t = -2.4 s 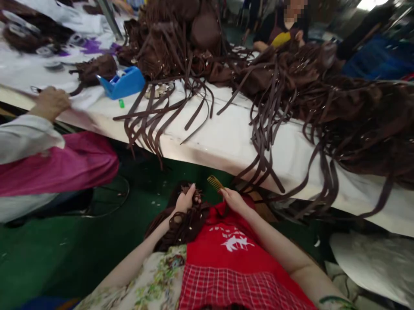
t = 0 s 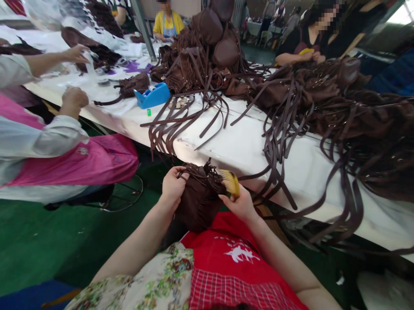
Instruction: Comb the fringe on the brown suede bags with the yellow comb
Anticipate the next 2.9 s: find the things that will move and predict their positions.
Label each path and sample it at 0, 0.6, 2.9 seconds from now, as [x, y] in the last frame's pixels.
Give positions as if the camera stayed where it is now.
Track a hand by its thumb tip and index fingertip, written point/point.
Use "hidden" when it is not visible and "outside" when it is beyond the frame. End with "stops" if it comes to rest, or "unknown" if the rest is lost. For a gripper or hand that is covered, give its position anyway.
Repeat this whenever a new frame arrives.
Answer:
yellow comb: [231, 183] [269, 156] [225, 188]
left hand: [190, 173]/[186, 171] [186, 175]/[183, 173] [186, 182]/[184, 178]
right hand: [220, 198]/[222, 186] [254, 165]/[253, 167] [223, 198]/[223, 199]

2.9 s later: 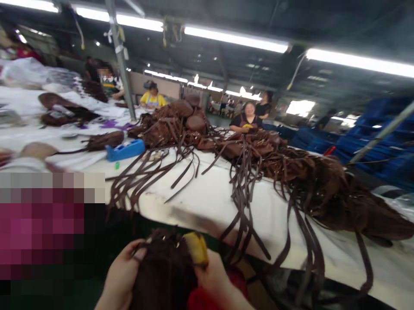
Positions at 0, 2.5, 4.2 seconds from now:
yellow comb: [196, 248] [197, 227] [186, 272]
brown suede fringed bag: [165, 274] [173, 306] outside
left hand: [150, 249]/[148, 243] [193, 273]/[190, 274] [190, 281]/[192, 274]
right hand: [194, 262]/[195, 265] [190, 253]/[192, 252] [193, 272]/[192, 277]

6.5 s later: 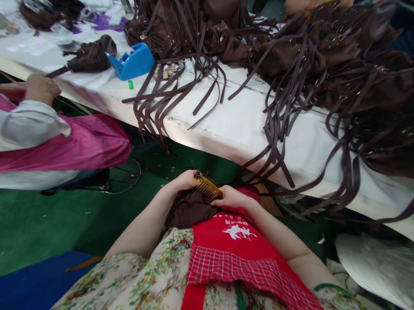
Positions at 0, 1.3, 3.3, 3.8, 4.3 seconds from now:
yellow comb: [208, 187] [206, 177] hidden hidden [214, 176]
brown suede fringed bag: [191, 209] [190, 201] hidden hidden [190, 185]
right hand: [212, 206]/[213, 206] [213, 194]/[208, 187] [229, 163]/[229, 158] unknown

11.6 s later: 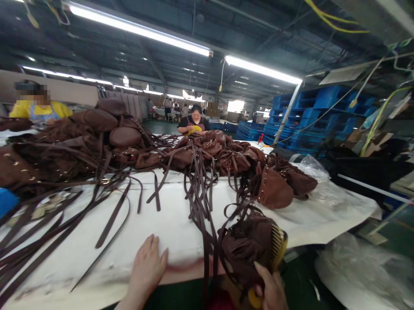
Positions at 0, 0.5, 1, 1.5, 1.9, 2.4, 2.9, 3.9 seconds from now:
yellow comb: [277, 248] [222, 294] [212, 289] [204, 286] [170, 303] outside outside outside
brown suede fringed bag: [249, 245] [186, 299] outside outside outside outside outside hidden
left hand: [166, 252]/[160, 239] [161, 283]/[172, 280] outside outside outside outside outside unknown
right hand: [257, 260]/[258, 262] outside unknown

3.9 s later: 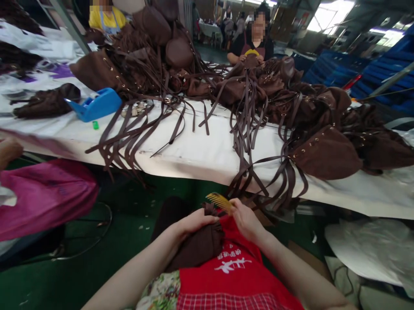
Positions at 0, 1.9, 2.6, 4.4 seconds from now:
yellow comb: [220, 202] [211, 206] [208, 204] [210, 200]
right hand: [231, 206]/[228, 208] [220, 211]/[219, 216] [216, 206]/[219, 208] [217, 206]/[221, 209]

